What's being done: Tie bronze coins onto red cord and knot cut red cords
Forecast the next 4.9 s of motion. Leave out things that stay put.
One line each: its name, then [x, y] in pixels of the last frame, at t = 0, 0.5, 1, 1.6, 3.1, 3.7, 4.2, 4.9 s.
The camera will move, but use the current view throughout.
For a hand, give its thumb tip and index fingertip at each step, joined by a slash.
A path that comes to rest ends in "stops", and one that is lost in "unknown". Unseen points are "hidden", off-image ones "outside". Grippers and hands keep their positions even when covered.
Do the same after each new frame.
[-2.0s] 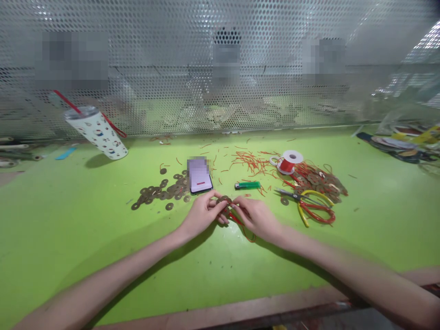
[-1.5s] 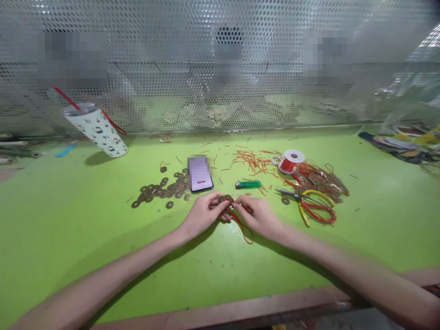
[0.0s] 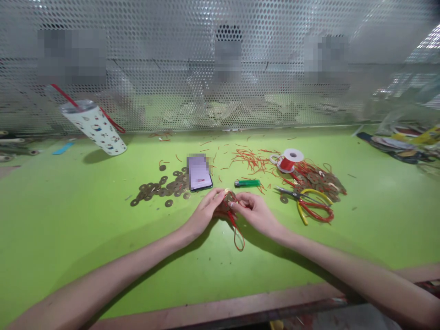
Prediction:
left hand: [227, 192]/[232, 199] [232, 198]/[230, 210] [231, 201]/[227, 205] [230, 195]/[228, 205] [227, 195]/[226, 202] [229, 202]/[228, 207] [228, 197]/[226, 205] [230, 196]/[228, 206]
right hand: [228, 203]/[229, 209] [228, 208]/[239, 214] [230, 207]/[232, 213] [238, 206]/[234, 209] [230, 201]/[228, 212] [226, 213]/[226, 214] [230, 205]/[230, 212] [232, 209]/[234, 219]

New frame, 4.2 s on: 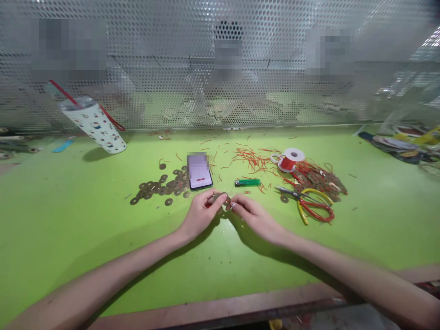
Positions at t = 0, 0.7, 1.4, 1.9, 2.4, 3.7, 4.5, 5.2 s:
left hand: [228, 196]/[226, 204] [230, 195]/[228, 205] [229, 196]/[227, 199] [223, 191]/[226, 189] [223, 193]/[223, 195] [231, 200]/[228, 205] [234, 202]/[230, 206] [231, 199]/[226, 202]

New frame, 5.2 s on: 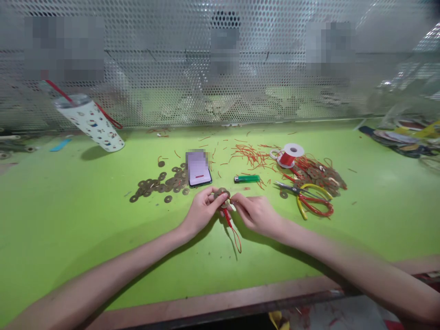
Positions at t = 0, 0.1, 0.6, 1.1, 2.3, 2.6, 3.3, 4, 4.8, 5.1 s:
right hand: [234, 204]/[231, 206] [234, 203]/[230, 205] [234, 200]/[232, 200] [232, 194]/[233, 195] [229, 199]/[232, 197] [226, 200]/[232, 197] [228, 200]/[231, 195] [237, 191]/[235, 193] [233, 201]/[228, 200] [232, 203]/[227, 203]

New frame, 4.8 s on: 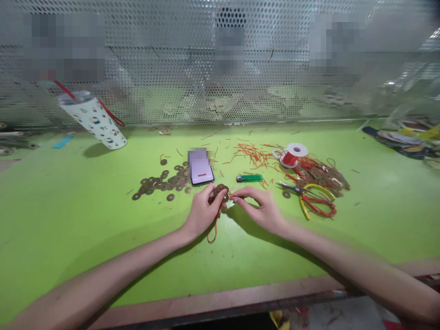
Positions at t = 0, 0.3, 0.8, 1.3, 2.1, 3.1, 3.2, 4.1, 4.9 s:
right hand: [235, 200]/[230, 199] [234, 202]/[230, 202] [233, 204]/[229, 204] [233, 203]/[229, 203] [232, 199]/[228, 195] [230, 225]/[231, 228] [229, 226]/[231, 228] [234, 195]/[235, 199] [235, 190]/[236, 196]

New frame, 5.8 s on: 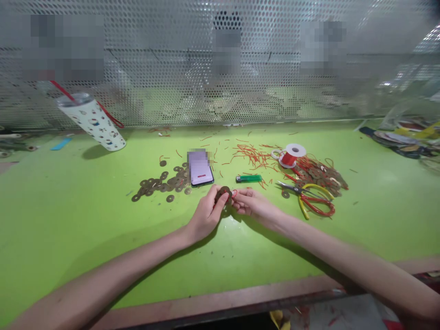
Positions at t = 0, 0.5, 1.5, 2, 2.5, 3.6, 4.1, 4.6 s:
right hand: [228, 194]/[230, 200] [225, 198]/[231, 202] [228, 196]/[230, 201] [229, 197]/[231, 202] [229, 195]/[232, 202] [231, 190]/[236, 201] [231, 187]/[232, 200] [225, 204]/[227, 200]

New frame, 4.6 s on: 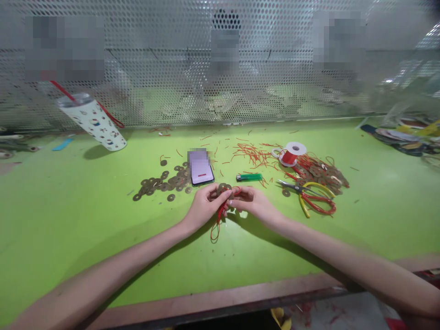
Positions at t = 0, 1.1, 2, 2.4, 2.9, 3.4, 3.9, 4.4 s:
bronze coin charm with red cord loop: [225, 193] [224, 193] [218, 189] [212, 185] [219, 188] [221, 190] [225, 189] [227, 191]
left hand: [234, 192]/[229, 197] [232, 191]/[227, 196] [225, 185]/[222, 192] [219, 180]/[218, 188] [227, 188]/[226, 193] [232, 193]/[228, 195] [231, 191]/[230, 195] [228, 186]/[227, 195]
right hand: [226, 202]/[227, 198] [226, 200]/[230, 195] [231, 204]/[230, 196] [236, 207]/[228, 210] [226, 198]/[224, 200] [232, 198]/[232, 207] [235, 192]/[235, 203] [234, 198]/[232, 204]

